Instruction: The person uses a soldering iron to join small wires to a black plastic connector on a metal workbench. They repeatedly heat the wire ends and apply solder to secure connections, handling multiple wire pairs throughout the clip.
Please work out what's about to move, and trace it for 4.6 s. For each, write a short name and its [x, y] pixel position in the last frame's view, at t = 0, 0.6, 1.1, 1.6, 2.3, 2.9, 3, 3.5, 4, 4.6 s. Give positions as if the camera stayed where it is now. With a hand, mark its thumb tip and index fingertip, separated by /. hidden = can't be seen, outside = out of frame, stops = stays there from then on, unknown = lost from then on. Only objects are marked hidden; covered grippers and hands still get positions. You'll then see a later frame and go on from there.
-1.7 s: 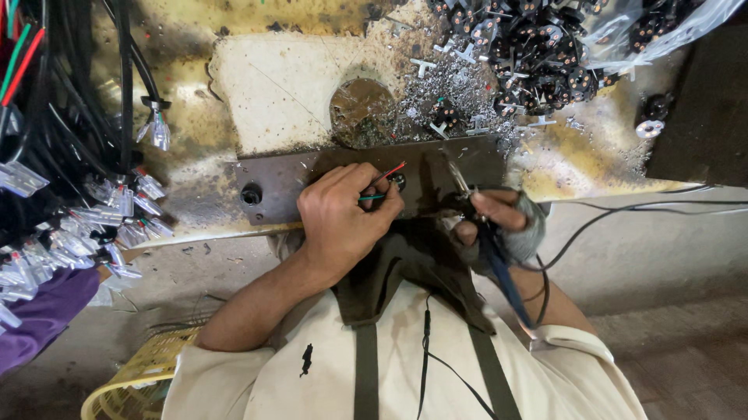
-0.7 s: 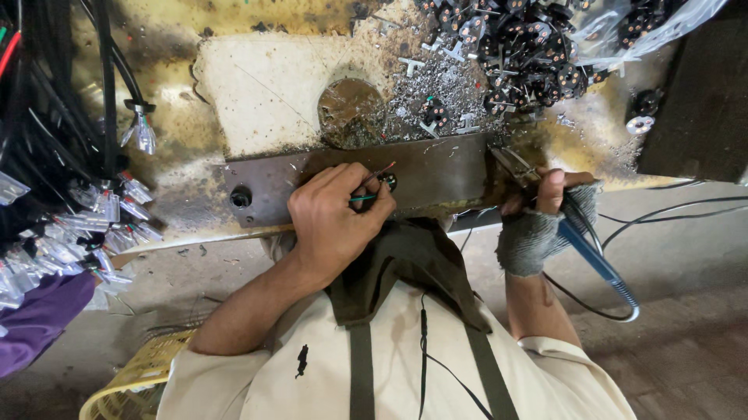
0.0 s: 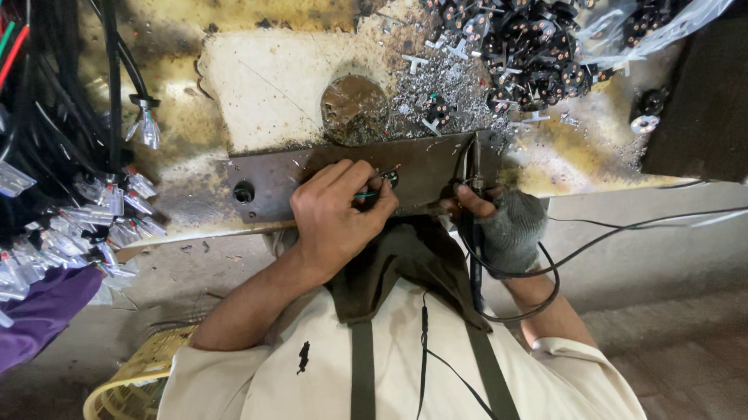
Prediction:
blue-handled soldering iron: [475, 228] [462, 202] [459, 209] [455, 213] [429, 225] [438, 223] [449, 229] [450, 254] [466, 247] [468, 247]
black cable with red and green wires: [363, 190] [370, 189] [371, 192] [305, 157] [352, 214] [363, 198] [364, 199] [370, 198] stops
round black connector with metal tab: [390, 178] [390, 178] [390, 179] [344, 176] [366, 182] [384, 186] stops
left hand: [385, 183]/[370, 186] [384, 184]/[379, 174] [381, 192]/[378, 181] [330, 145]/[324, 152] [387, 212]/[388, 209] [380, 191]/[371, 184] stops
right hand: [451, 199]/[465, 188] [410, 176]/[416, 163] [408, 180]/[398, 177] [399, 194]/[401, 181] [397, 206]/[411, 191] [420, 195]/[439, 170] [425, 208]/[452, 186] [424, 225]/[434, 229] [440, 215]/[452, 211] [435, 217]/[447, 211]

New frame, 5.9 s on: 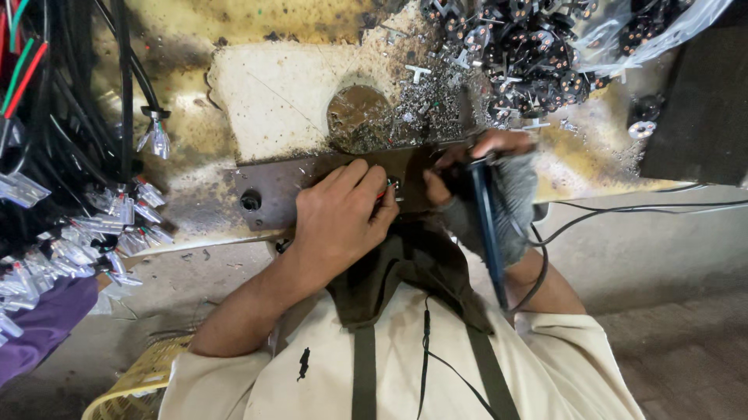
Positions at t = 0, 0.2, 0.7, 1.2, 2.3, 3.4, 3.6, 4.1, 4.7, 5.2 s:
blue-handled soldering iron: [484, 208] [479, 206] [460, 214] [455, 213] [473, 208] [464, 224] [470, 213] [475, 211] [468, 221] [461, 216]
black cable with red and green wires: [378, 201] [378, 202] [379, 199] [322, 148] hidden hidden hidden hidden hidden hidden
black cable with red and green wires: hidden hidden hidden hidden [378, 213] [378, 187] [387, 198] [390, 194] [364, 204] [370, 196]
round black connector with metal tab: [393, 188] [393, 188] [393, 186] [364, 139] hidden hidden hidden hidden hidden hidden
round black connector with metal tab: [427, 168] [426, 175] hidden hidden [397, 184] stops
left hand: [391, 191]/[375, 191] [391, 192]/[376, 190] [388, 194]/[374, 191] [284, 185]/[269, 167] [399, 212]/[390, 209] [379, 192]/[379, 170] [387, 200]/[383, 164] [390, 207]/[385, 173] [389, 204]/[380, 197] [356, 189]/[354, 175]
right hand: [427, 173]/[469, 145] [423, 176]/[467, 155] [407, 181]/[450, 166] [406, 185]/[445, 172] [423, 194]/[463, 173] [398, 198]/[399, 194] [408, 193]/[416, 194] [412, 194]/[461, 175] [407, 204]/[410, 200] [407, 197]/[418, 195]

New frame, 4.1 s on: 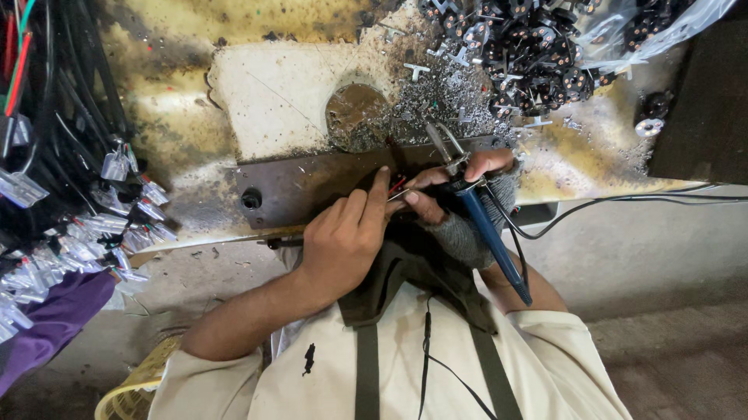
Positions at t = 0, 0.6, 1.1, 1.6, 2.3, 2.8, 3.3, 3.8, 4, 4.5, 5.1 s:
blue-handled soldering iron: [477, 211] [471, 221] [464, 216] [459, 230] [468, 252] [473, 246] [476, 249] [453, 259] [459, 257] [473, 243] [449, 239]
black cable with red and green wires: [392, 194] [366, 204] [372, 196] [362, 190] [375, 192] [380, 190] [380, 190] stops
left hand: [391, 206]/[385, 172] [389, 204]/[382, 196] [356, 188]/[354, 174] [374, 183]/[365, 180] [392, 194]/[380, 186] [395, 196]/[380, 186] [394, 194]/[380, 185] stops
right hand: [413, 193]/[463, 174] [410, 204]/[413, 199] [410, 196]/[420, 194] [415, 211]/[457, 177] [439, 217]/[455, 211] [442, 216]/[456, 209] [445, 220]/[462, 218] [419, 242]/[427, 236] [418, 239]/[429, 231] [444, 218]/[456, 210] [411, 229]/[419, 220]

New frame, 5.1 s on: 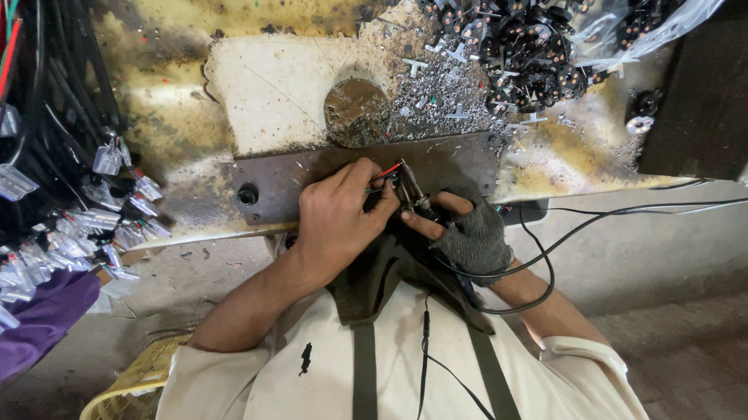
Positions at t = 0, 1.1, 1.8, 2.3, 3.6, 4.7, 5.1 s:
blue-handled soldering iron: [444, 237] [459, 207] [452, 212] [438, 236] [438, 228] [465, 247] [459, 252]
black cable with red and green wires: [376, 181] [376, 188] [316, 164] [355, 202] [361, 201] [368, 201] [368, 199]
round black connector with metal tab: [395, 178] [395, 178] [352, 166] [382, 189] stops
left hand: [389, 187]/[375, 181] [382, 187]/[377, 177] [335, 146]/[326, 158] [365, 186]/[358, 196] [378, 196]/[367, 192] stops
right hand: [407, 227]/[414, 217] [402, 185]/[407, 182] [394, 187]/[410, 180] [397, 201]/[396, 203] [410, 205]/[434, 183] [429, 215]/[444, 209] [423, 221]/[436, 219]

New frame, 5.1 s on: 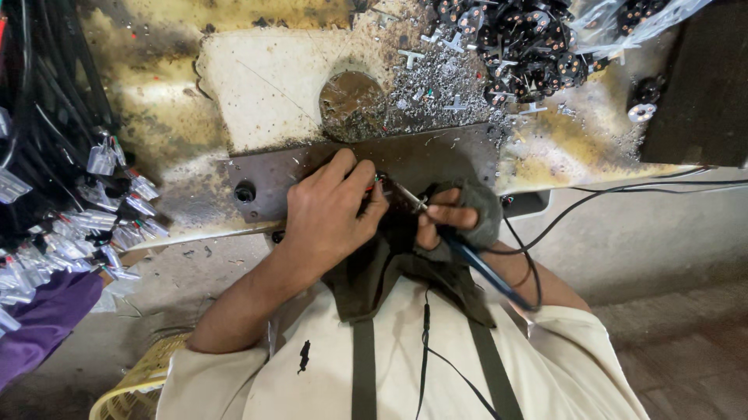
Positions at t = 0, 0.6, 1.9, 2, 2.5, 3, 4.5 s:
blue-handled soldering iron: [460, 245] [454, 251] [500, 188] [511, 115] [469, 189] [426, 210] [442, 196]
right hand: [423, 214]/[436, 212] [413, 230]/[428, 227] [463, 125]/[477, 125] [498, 79]/[508, 74] [458, 132]/[457, 140] [427, 182]/[411, 157] [394, 175]/[430, 150]

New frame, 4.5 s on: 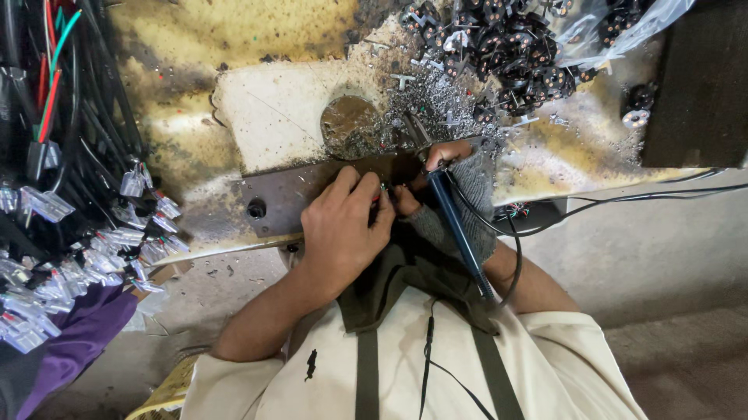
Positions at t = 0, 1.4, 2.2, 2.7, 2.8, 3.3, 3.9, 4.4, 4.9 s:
blue-handled soldering iron: [448, 208] [447, 219] [475, 207] [460, 248] [452, 254] [453, 244] [470, 214] [470, 215] [435, 218]
black cable with red and green wires: hidden [196, 242] [383, 201] [383, 200] [364, 197] [377, 198] [387, 203] [368, 214] [328, 163]
left hand: [383, 196]/[370, 196] [157, 229]/[139, 197] [394, 198]/[388, 193] [375, 188]/[382, 200] [366, 182]/[371, 186] [378, 191]/[387, 208] [394, 208]/[391, 193] [388, 211]/[381, 199] [344, 159]/[331, 162]
right hand: [401, 190]/[433, 165] [406, 196]/[426, 185] [410, 195]/[414, 192] [453, 242]/[419, 222] [455, 245]/[414, 222] [430, 236]/[399, 209] [411, 195]/[436, 183] [408, 197]/[415, 193] [415, 179]/[416, 180]

